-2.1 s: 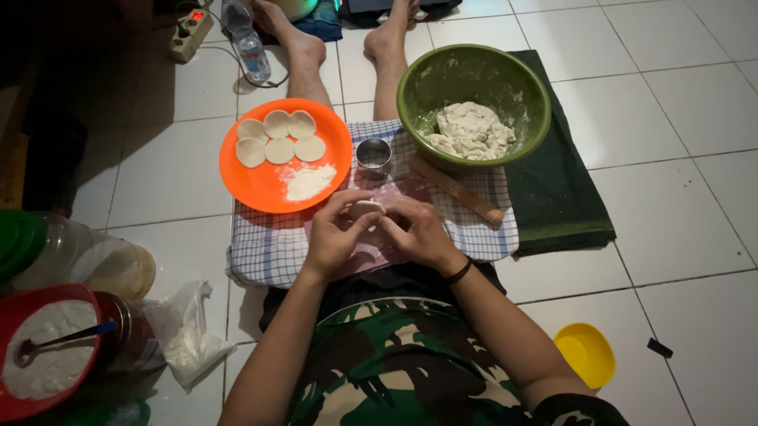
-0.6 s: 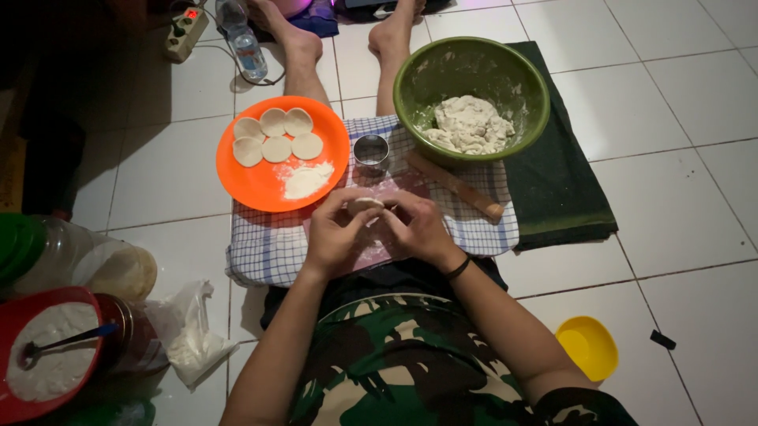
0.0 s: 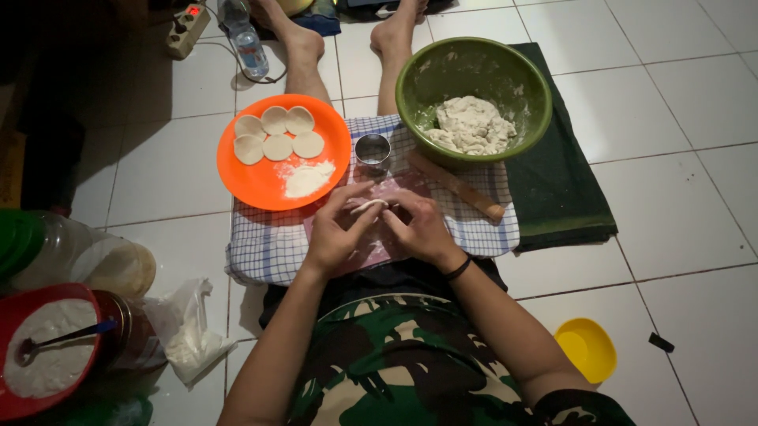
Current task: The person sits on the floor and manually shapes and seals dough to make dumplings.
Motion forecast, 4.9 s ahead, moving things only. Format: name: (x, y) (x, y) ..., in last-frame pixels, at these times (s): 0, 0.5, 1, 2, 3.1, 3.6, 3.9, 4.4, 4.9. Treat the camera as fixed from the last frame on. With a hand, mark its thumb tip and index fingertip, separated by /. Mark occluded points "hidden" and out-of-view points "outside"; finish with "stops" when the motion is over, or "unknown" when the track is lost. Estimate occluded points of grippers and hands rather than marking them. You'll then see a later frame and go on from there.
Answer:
left hand: (383, 209)/(373, 182) (361, 199)/(359, 197) (378, 208)/(371, 186) (358, 200)/(353, 195) (363, 198)/(359, 192) (369, 199)/(367, 186) (364, 200)/(361, 195) (374, 203)/(370, 183) (368, 201)/(368, 201)

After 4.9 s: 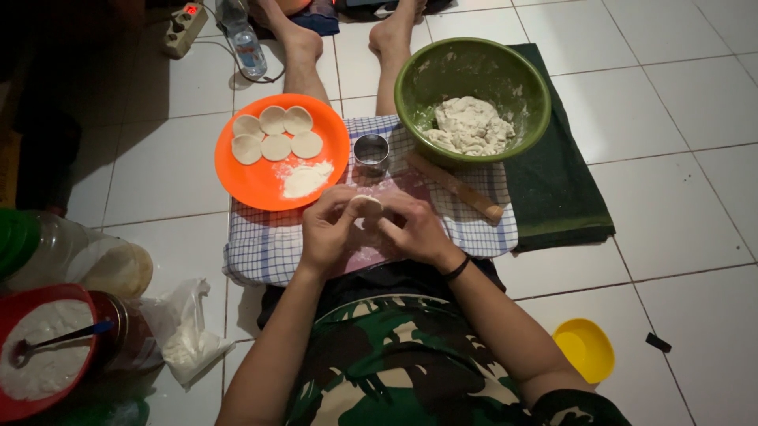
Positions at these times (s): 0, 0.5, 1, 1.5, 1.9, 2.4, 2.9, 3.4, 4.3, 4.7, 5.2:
left hand: (368, 201)/(368, 202) (366, 207)/(359, 201) (369, 204)/(361, 187) (358, 199)/(355, 194) (372, 202)/(365, 179) (371, 206)/(363, 196) (374, 209)/(367, 198) (382, 212)/(370, 185) (365, 203)/(356, 193) (375, 204)/(369, 197) (375, 207)/(370, 192)
right hand: (373, 221)/(369, 208) (374, 219)/(373, 210) (377, 208)/(376, 202) (366, 221)/(363, 198) (379, 211)/(377, 203) (374, 223)/(369, 211) (374, 223)/(370, 205) (376, 219)/(373, 211) (373, 221)/(368, 209) (382, 208)/(375, 200) (382, 214)/(378, 204)

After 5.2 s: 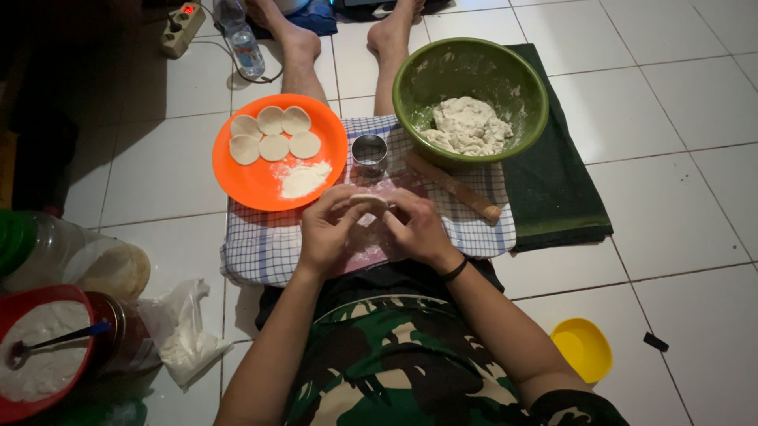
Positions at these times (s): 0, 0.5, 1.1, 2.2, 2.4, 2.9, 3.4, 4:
left hand: (372, 206)/(368, 192) (357, 202)/(351, 202) (369, 207)/(362, 199) (373, 207)/(365, 188) (376, 213)/(367, 211) (366, 201)/(360, 189) (374, 213)/(370, 202) (369, 209)/(364, 201)

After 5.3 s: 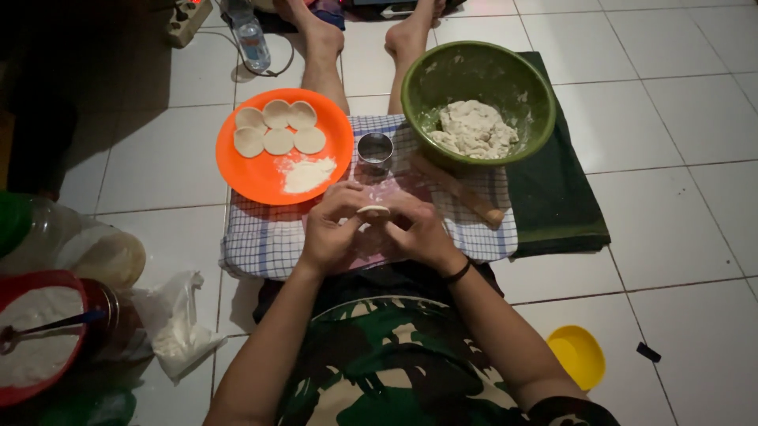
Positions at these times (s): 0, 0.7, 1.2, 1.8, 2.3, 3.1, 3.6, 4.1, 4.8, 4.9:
small flattened dough piece: (373, 212) (373, 211) (369, 208) (370, 211) (374, 207) (323, 176) (269, 174) (268, 162) (357, 203) (360, 200)
left hand: (378, 214)/(374, 212) (378, 214)/(371, 212) (376, 206)/(374, 192) (385, 217)/(380, 204) (362, 199)/(363, 187) (264, 185)/(274, 180) (241, 186)/(255, 178) (226, 186)/(244, 178) (358, 211)/(356, 200) (367, 214)/(364, 206)
right hand: (381, 222)/(377, 214) (388, 219)/(381, 211) (377, 218)/(375, 212) (380, 223)/(378, 219) (384, 214)/(378, 206) (335, 172)/(329, 166) (283, 186)/(285, 181) (276, 154)/(273, 150) (415, 201)/(414, 192) (446, 201)/(452, 189)

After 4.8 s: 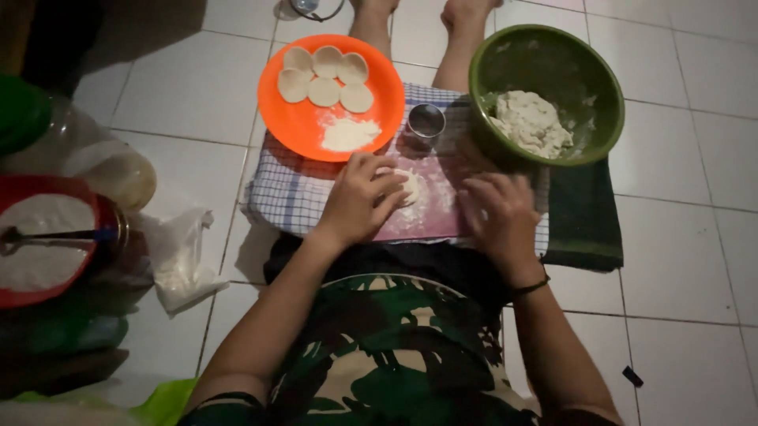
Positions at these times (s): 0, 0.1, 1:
small flattened dough piece: (406, 187) (408, 184) (426, 199)
wooden rolling pin: (491, 179) (491, 179) (427, 199)
right hand: (463, 197)/(464, 187) (489, 203)/(498, 191) (464, 221)/(450, 197)

